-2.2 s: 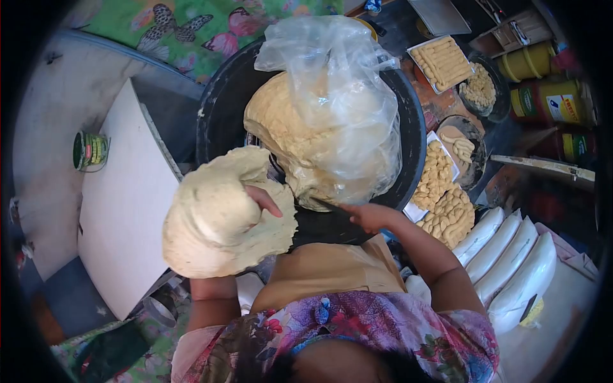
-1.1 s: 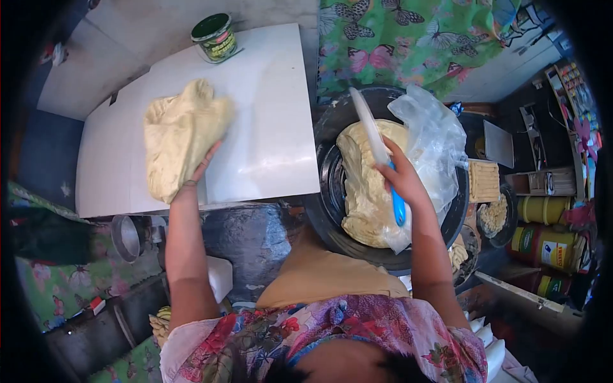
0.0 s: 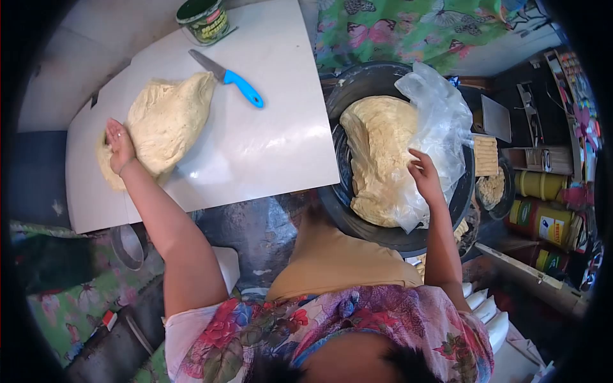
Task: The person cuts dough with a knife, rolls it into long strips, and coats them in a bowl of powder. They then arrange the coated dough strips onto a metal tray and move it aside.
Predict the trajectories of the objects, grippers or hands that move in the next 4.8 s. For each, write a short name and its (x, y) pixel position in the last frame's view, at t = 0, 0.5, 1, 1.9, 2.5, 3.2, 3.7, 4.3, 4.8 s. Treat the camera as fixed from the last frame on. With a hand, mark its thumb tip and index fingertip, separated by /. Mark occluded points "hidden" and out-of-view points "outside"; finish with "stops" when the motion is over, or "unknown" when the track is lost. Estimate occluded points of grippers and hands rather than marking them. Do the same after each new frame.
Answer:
large black basin with plastic-covered dough: (395, 158) (395, 158) (394, 164) (428, 181) (443, 187) (518, 234) (527, 256) stops
left hand: (110, 144)/(108, 127) (290, 226)/(303, 228) (344, 211)/(332, 204) (362, 234)/(351, 231) (326, 228)/(308, 235) (462, 230)/(465, 212) (458, 236)/(463, 218) (480, 233)/(476, 220) (505, 173)/(502, 163)
right hand: (409, 166)/(411, 151) (460, 224)/(472, 230) (460, 225)/(460, 221) (465, 194)/(466, 196) (451, 233)/(444, 226) (459, 276)/(458, 275) (447, 301)/(446, 300) (448, 326)/(446, 324) (451, 279)/(446, 279)

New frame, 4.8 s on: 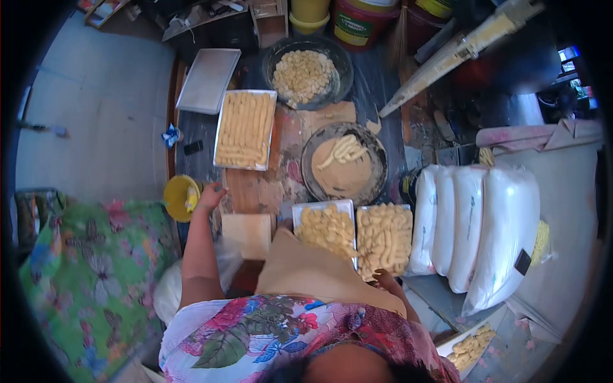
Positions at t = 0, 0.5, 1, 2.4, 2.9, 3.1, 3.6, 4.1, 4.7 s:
left hand: (226, 189)/(218, 181) (224, 204)/(223, 208) (230, 203)/(230, 206) (188, 177)/(196, 177) (188, 149)/(194, 146) (212, 153)/(220, 152) (217, 180)/(221, 178) (221, 200)/(226, 200) (245, 179)/(249, 178)
right hand: (372, 275)/(374, 272) (365, 203)/(369, 200) (350, 167)/(358, 162) (312, 175)/(322, 172) (281, 99)/(278, 101) (238, 110)/(240, 112) (221, 197)/(225, 199) (294, 138)/(299, 138) (267, 129)/(271, 123)

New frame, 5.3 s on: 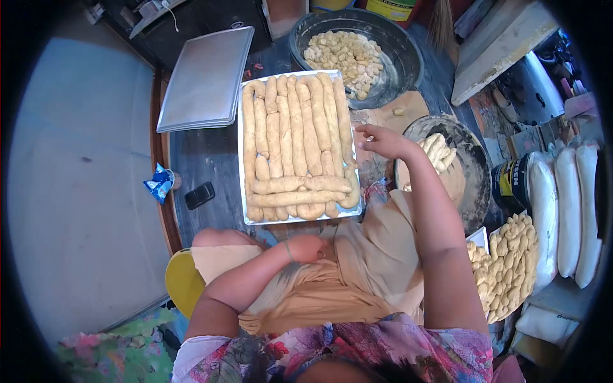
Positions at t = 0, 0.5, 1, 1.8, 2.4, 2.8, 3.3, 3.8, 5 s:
left hand: (321, 256)/(324, 247) (281, 228)/(280, 209) (238, 146)/(226, 139) (254, 149)/(235, 141) (259, 155)/(245, 143) (260, 155)/(246, 143) (261, 155)/(248, 142) (276, 137)/(260, 117) (265, 125)/(254, 109)
right hand: (359, 146)/(358, 129) (361, 151)/(360, 135) (346, 144)/(350, 130) (339, 129)/(349, 124) (343, 135)/(350, 124) (342, 133)/(352, 110) (335, 132)/(350, 109) (354, 117)/(363, 111) (389, 114)/(391, 112)

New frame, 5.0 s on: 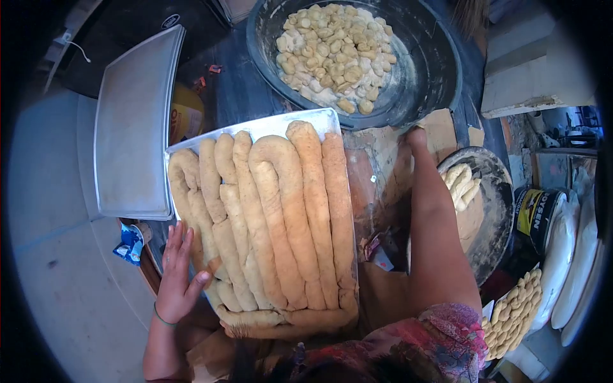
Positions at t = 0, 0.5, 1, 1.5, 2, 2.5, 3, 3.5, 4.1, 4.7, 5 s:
small dough piece: hidden (417, 130) (426, 139) (453, 167) outside outside outside (274, 381) (283, 372) (421, 328) (421, 328)
left hand: (209, 272)/(188, 229) (217, 286)/(195, 243) (216, 291)/(191, 244) (219, 351)/(194, 322) outside outside (260, 377)/(283, 371) (272, 371)/(278, 361) (253, 360)/(288, 338) (307, 379)/(301, 358) outside/(298, 376)
right hand: (403, 131)/(404, 126) (401, 142)/(407, 129) (406, 136)/(410, 139) (488, 190)/(489, 155) outside outside outside outside (292, 374)/(289, 348) (288, 361)/(279, 345) (298, 381)/(294, 371)

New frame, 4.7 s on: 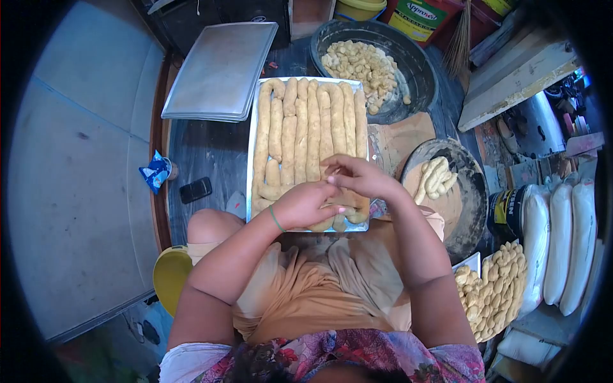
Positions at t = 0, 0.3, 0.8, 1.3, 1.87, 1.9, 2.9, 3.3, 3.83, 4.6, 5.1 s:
left hand: (341, 211)/(335, 198) (331, 251)/(322, 242) (329, 251)/(320, 237) (332, 243)/(326, 226) (339, 244)/(328, 232) (339, 244)/(328, 232) (342, 241)/(332, 230) (344, 241)/(332, 232) (343, 243)/(335, 231) (338, 225)/(336, 210) (351, 193)/(349, 184)
right hand: (332, 178)/(326, 167) (332, 217)/(328, 210) (373, 363)/(361, 364) (370, 352)/(355, 336) outside/(383, 372) outside/(382, 374) outside/(379, 358) outside/(347, 381) outside/(361, 375) (383, 224)/(379, 212) (419, 216)/(419, 221)

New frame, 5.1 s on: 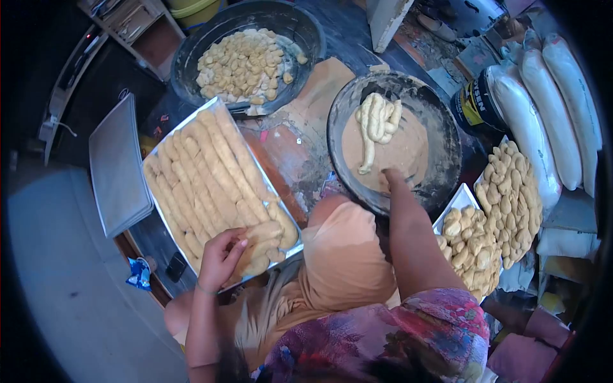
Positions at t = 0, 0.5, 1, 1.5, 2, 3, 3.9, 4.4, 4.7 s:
bunch of pale dough strips: (378, 122) (378, 122) (375, 117) (381, 110) (377, 113) (378, 119) (381, 109) stops
left hand: (247, 242)/(244, 230) (382, 163)/(377, 160) (356, 167)/(354, 167) (361, 176)/(354, 174) (361, 181)/(353, 176) (349, 181)/(346, 177) stops
right hand: (381, 169)/(384, 174) (342, 151)/(356, 145) (387, 107)/(382, 102) (355, 180)/(352, 177) (368, 135)/(373, 126) (396, 104)/(395, 99) (335, 117)/(336, 111) (362, 189)/(367, 187) (385, 165)/(381, 168)

